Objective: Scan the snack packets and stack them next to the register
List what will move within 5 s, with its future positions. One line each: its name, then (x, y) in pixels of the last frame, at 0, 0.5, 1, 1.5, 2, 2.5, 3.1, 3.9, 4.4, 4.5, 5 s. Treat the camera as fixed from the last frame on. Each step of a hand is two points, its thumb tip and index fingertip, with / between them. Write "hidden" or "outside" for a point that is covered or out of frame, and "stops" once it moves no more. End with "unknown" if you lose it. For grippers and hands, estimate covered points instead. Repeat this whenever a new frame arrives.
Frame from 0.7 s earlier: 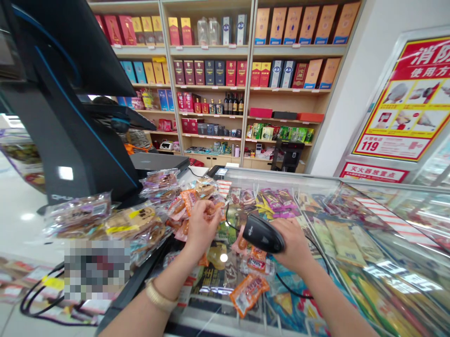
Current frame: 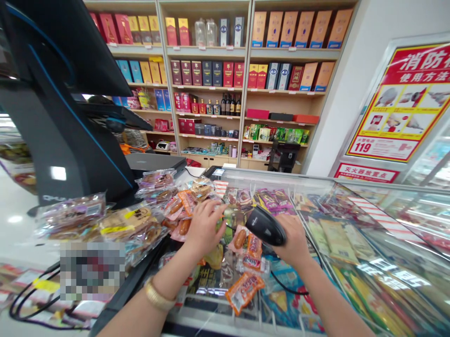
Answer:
orange snack packet: (239, 240) (239, 234) (222, 217) (221, 217) (211, 212) hidden hidden hidden hidden hidden hidden
orange snack packet: (254, 247) (254, 247) (254, 247) (254, 247) (254, 247) (254, 242) (241, 229) (225, 214) (197, 199) stops
left hand: (223, 221)/(229, 210) (239, 256)/(250, 246) (222, 218)/(222, 214) (219, 216)/(223, 213) (212, 212)/(215, 205) (259, 276)/(263, 250) (237, 239)/(251, 237) (216, 220)/(224, 210) (193, 203)/(197, 195) (197, 203)/(200, 195) (251, 274)/(254, 259)

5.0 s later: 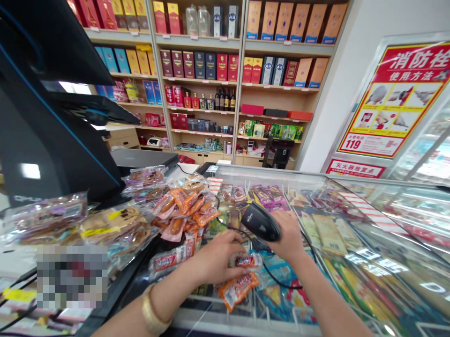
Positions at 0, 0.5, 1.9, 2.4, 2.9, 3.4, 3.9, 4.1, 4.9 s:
clear snack packet with red label: (245, 261) (229, 223) (176, 191) (171, 194) hidden hidden hidden hidden hidden
orange snack packet: (238, 289) (238, 289) (238, 289) (238, 289) (245, 293) (229, 230) (218, 213) (210, 210) (219, 218)
left hand: (245, 272)/(248, 257) (227, 231)/(230, 220) (180, 198)/(179, 185) (179, 201)/(179, 188) (244, 315)/(245, 279) (230, 236)/(231, 229) (219, 217)/(216, 209) (216, 212)/(204, 201) (220, 218)/(220, 207)

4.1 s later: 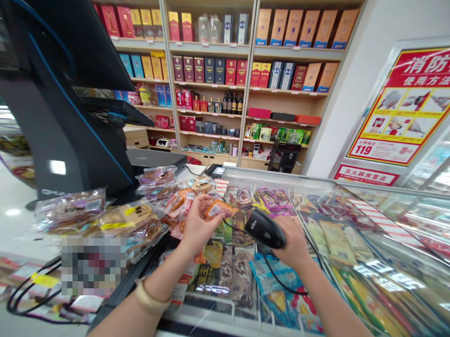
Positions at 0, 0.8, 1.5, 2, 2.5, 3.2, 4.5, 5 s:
black barcode scanner: (265, 229) (262, 231) (265, 232) (265, 232) (274, 225) (270, 225) (363, 200) (278, 221)
orange snack packet: (219, 210) (226, 218) (196, 194) (192, 192) hidden hidden hidden hidden
orange snack packet: hidden hidden hidden hidden hidden hidden (198, 189) (215, 200)
left hand: (224, 213)/(212, 201) (228, 219)/(228, 207) (194, 198)/(196, 190) (184, 196)/(188, 185) (190, 204)/(197, 193) (203, 204)/(196, 204) (200, 196)/(199, 193) (215, 202)/(213, 198)
right hand: (269, 235)/(267, 228) (269, 238)/(266, 231) (269, 237)/(266, 231) (268, 236)/(268, 232) (275, 231)/(275, 224) (273, 231)/(273, 225) (366, 212)/(367, 205) (281, 226)/(280, 218)

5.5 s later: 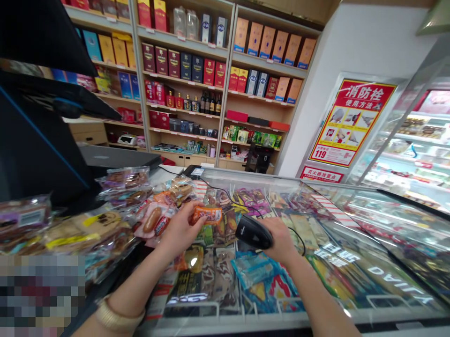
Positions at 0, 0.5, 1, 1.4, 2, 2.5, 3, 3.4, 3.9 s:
orange snack packet: (207, 214) (211, 216) (212, 217) (211, 221) (223, 240) stops
orange snack packet: hidden hidden hidden hidden hidden (183, 209) (201, 209) (215, 221) (229, 252)
left hand: (205, 217)/(204, 208) (207, 219)/(207, 211) (211, 220)/(209, 214) (211, 223)/(210, 216) (218, 240)/(227, 230) (185, 216)/(184, 216) (195, 208)/(192, 211) (206, 215)/(201, 219) (216, 239)/(221, 241)
right hand: (258, 239)/(252, 226) (255, 241)/(251, 232) (256, 242)/(252, 233) (256, 240)/(252, 231) (257, 238)/(257, 230) (258, 237)/(255, 228) (258, 237)/(255, 230) (254, 241)/(254, 237) (259, 237)/(256, 228)

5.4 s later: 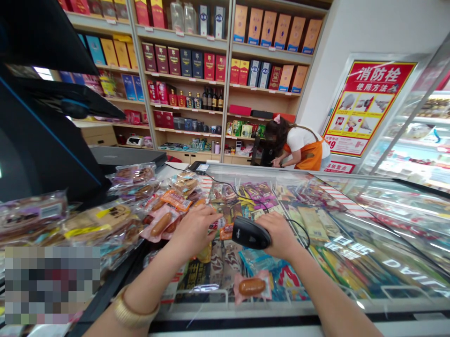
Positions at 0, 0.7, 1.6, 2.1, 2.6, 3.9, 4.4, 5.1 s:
black barcode scanner: (251, 234) (257, 229) (253, 233) (248, 237) (262, 222) (250, 234) (253, 230) (259, 224)
clear snack packet with red label: (214, 225) (225, 243) (225, 243) hidden hidden hidden hidden hidden
clear snack packet with red label: hidden hidden (195, 242) (214, 234) (240, 242) hidden hidden (250, 250)
orange snack packet: hidden hidden hidden hidden (170, 255) (211, 232) (215, 232) (235, 237)
left hand: (212, 229)/(223, 220) (210, 242)/(221, 221) (195, 250)/(201, 231) (213, 240)/(216, 228) (237, 249)/(243, 231) (215, 235)/(211, 226) (220, 235)/(218, 231) (189, 248)/(189, 230)
right hand: (257, 238)/(254, 232) (261, 235)/(257, 228) (258, 238)/(253, 231) (257, 243)/(252, 236) (267, 228)/(264, 223) (259, 240)/(253, 232) (259, 238)/(255, 227) (262, 232)/(260, 223)

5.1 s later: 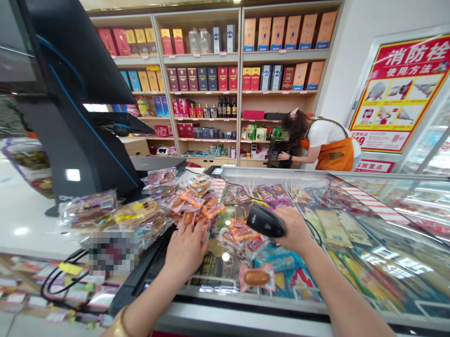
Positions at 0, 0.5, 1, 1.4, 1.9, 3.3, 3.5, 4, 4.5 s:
black barcode scanner: (266, 221) (264, 223) (257, 230) (261, 223) (265, 220) stops
orange snack packet: hidden (207, 235) (221, 225) (233, 221) (235, 232) stops
left hand: (203, 239)/(203, 224) (202, 242)/(210, 232) (216, 231)/(222, 224) (230, 227)/(234, 220) (217, 205)/(212, 200) (234, 216)/(240, 213) (227, 212)/(231, 207) (221, 224)/(222, 218) (220, 214)/(227, 206)
right hand: (269, 228)/(267, 220) (269, 231)/(265, 223) (266, 237)/(263, 231) (267, 231)/(263, 223) (271, 229)/(266, 220) stops

